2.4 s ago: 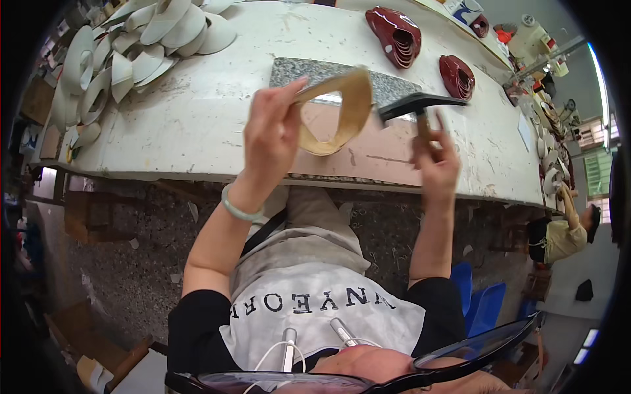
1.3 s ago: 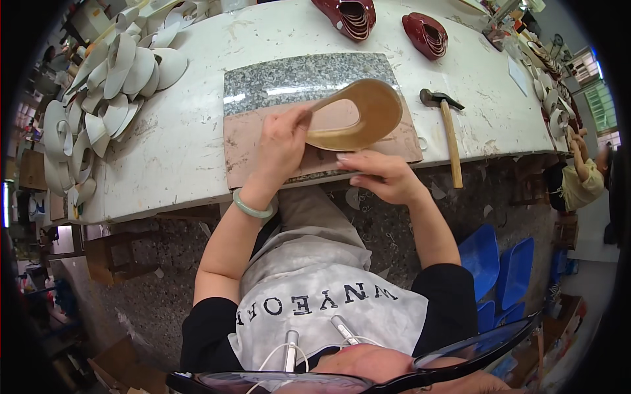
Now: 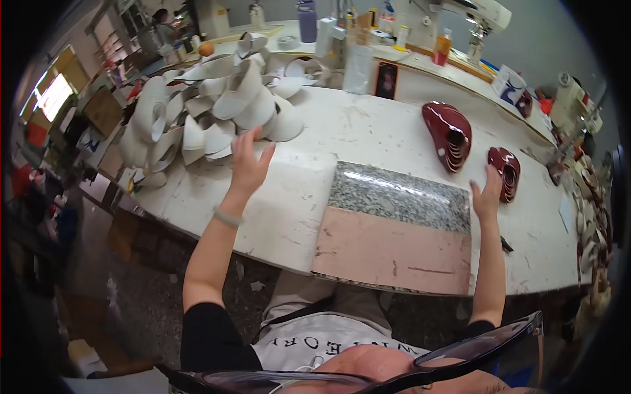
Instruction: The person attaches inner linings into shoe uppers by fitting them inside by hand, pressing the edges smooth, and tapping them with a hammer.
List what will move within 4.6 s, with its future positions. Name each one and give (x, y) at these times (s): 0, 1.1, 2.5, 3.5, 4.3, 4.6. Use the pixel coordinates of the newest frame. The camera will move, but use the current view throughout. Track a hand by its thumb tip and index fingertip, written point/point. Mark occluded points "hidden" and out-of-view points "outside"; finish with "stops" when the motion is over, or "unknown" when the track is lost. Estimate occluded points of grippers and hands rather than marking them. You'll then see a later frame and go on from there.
red shoe upper with tan lining: hidden (471, 210) (379, 218) (387, 231) (395, 247) (401, 222)
red shoe upper with tan lining: hidden (298, 150) (215, 216) stops
left hand: (270, 147)/(259, 128) (272, 160)/(277, 145) (379, 199)/(374, 187) (365, 210)/(356, 196) (372, 196)/(367, 208) (386, 220)/(389, 211)
right hand: (476, 183)/(488, 167) (499, 220)/(492, 207) (395, 249)/(395, 247) (392, 273)/(402, 260) (385, 239)/(370, 239) (453, 221)/(420, 203)

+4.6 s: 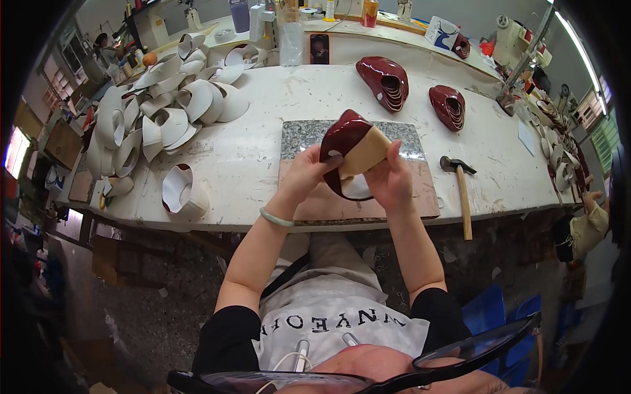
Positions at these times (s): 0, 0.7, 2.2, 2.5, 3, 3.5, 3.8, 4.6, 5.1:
red shoe upper with tan lining: (353, 153) (365, 168) (348, 161) (350, 161) (341, 195) (341, 157) (338, 158) (317, 157) (304, 159)
left hand: (338, 154)/(340, 149) (358, 193)/(353, 166) (324, 190)/(319, 186) (339, 187)/(338, 187) (339, 198)/(339, 197) (333, 184)/(324, 182) (323, 186)/(317, 185) (300, 187)/(312, 181) (307, 182)/(303, 178)
right hand: (400, 141)/(366, 132) (364, 186)/(361, 182) (355, 199)/(339, 196) (346, 195)/(348, 187) (381, 210)/(371, 204) (364, 203)/(356, 194) (355, 201)/(351, 196) (342, 206)/(330, 189) (344, 198)/(328, 185)

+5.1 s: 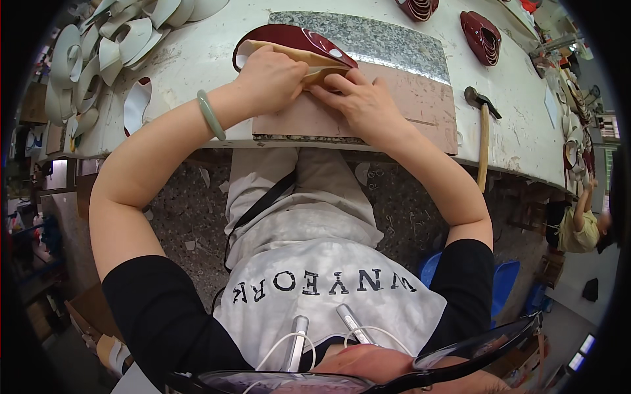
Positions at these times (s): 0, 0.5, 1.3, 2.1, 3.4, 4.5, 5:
red shoe upper with tan lining: (295, 55) (285, 55) (369, 44) (336, 80) (354, 105) (344, 109) (344, 112)
left hand: (297, 84)/(292, 79) (283, 82)/(283, 74) (336, 98)/(340, 95) (327, 88)/(315, 74) (362, 91)/(348, 81) (339, 97)/(331, 89) (345, 98)/(325, 88)
right hand: (343, 108)/(324, 89) (322, 105)/(306, 89) (381, 100)/(376, 96) (345, 78)/(354, 67) (369, 100)/(382, 106) (362, 105)/(364, 97) (366, 101)/(373, 80)

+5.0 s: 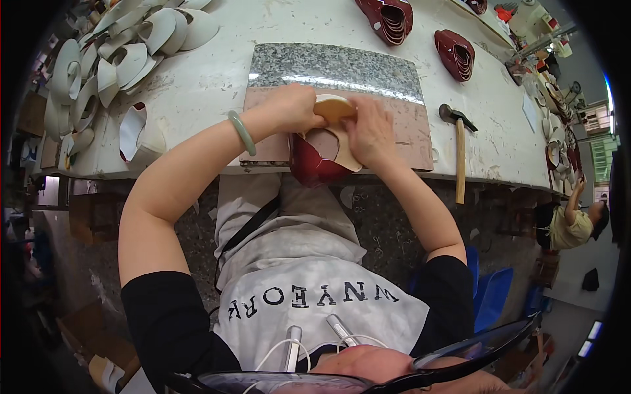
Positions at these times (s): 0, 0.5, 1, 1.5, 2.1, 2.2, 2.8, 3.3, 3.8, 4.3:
hammer with wooden handle: (460, 145) (460, 145) (460, 145) (460, 145) (460, 145) (460, 145) (460, 145) (464, 118) (412, 116) (410, 141)
red shoe upper with tan lining: (323, 138) (325, 136) (314, 137) (313, 137) (303, 134) (302, 135) (309, 138) (349, 127) (360, 116) (384, 134)
left hand: (324, 124)/(306, 116) (317, 126)/(304, 123) (294, 137)/(285, 126) (295, 132)/(281, 122) (285, 126)/(286, 114) (287, 123)/(288, 111) (285, 110)/(286, 104) (329, 100)/(323, 97) (353, 91)/(346, 88) (367, 107)/(368, 101)
right hand: (345, 126)/(350, 106) (348, 124)/(348, 91) (325, 126)/(327, 115) (312, 123)/(328, 118) (318, 117)/(329, 109) (321, 115)/(327, 105) (323, 153)/(317, 112) (455, 126)/(465, 122) (400, 129)/(397, 104) (406, 159)/(404, 133)

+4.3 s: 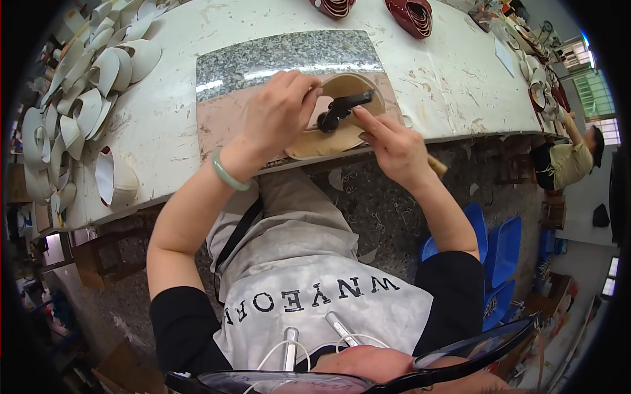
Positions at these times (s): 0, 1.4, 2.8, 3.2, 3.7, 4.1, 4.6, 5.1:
hammer with wooden handle: (367, 118) (270, 131) (436, 103) stops
red shoe upper with tan lining: (333, 118) (217, 128) (321, 4) (412, 14) stops
red shoe upper with tan lining: (116, 178) (116, 178) (116, 178) (110, 176) (297, 93) (291, 113) (249, 106) (259, 88)
left hand: (316, 92)/(317, 85) (221, 165)/(203, 156) (198, 112)/(192, 95) (130, 189)/(116, 183) (249, 123)/(259, 110) (256, 112)/(247, 99) (200, 79)/(215, 85) (247, 90)/(265, 81)
right hand: (374, 135)/(362, 109) (290, 144)/(259, 129) (360, 41)/(357, 29) (409, 38)/(418, 29) (279, 136)/(266, 92) (262, 133)/(262, 107) (250, 106)/(250, 113) (316, 41)/(276, 40)

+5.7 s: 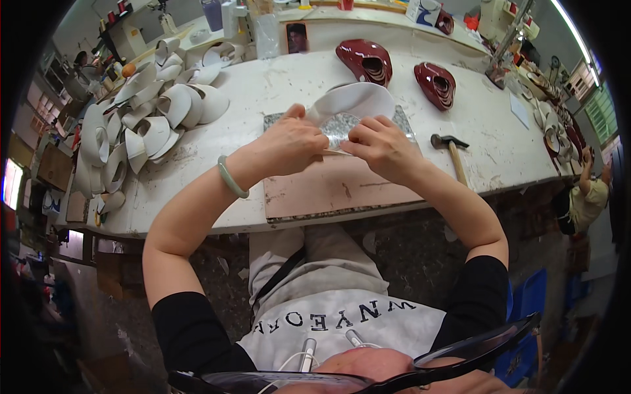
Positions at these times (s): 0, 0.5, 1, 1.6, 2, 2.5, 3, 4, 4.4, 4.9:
red shoe upper with tan lining: (350, 113) (338, 167) (343, 164) (328, 161) (358, 186) (333, 142) (324, 142) (293, 151) (282, 158) (305, 140)
left hand: (315, 164)/(312, 154) (318, 188)/(312, 178) (314, 188)/(305, 180) (315, 158)/(321, 161) (332, 148)/(342, 150) (324, 167)/(320, 166) (313, 173)/(308, 169) (287, 174)/(282, 169) (279, 174)/(272, 172) (302, 171)/(302, 171)
right hand: (359, 156)/(350, 153) (336, 186)/(343, 177) (342, 188)/(331, 182) (346, 174)/(346, 167) (382, 182)/(373, 179) (355, 191)/(345, 178) (347, 188)/(350, 187) (327, 189)/(315, 179) (310, 185)/(299, 180) (328, 175)/(330, 176)

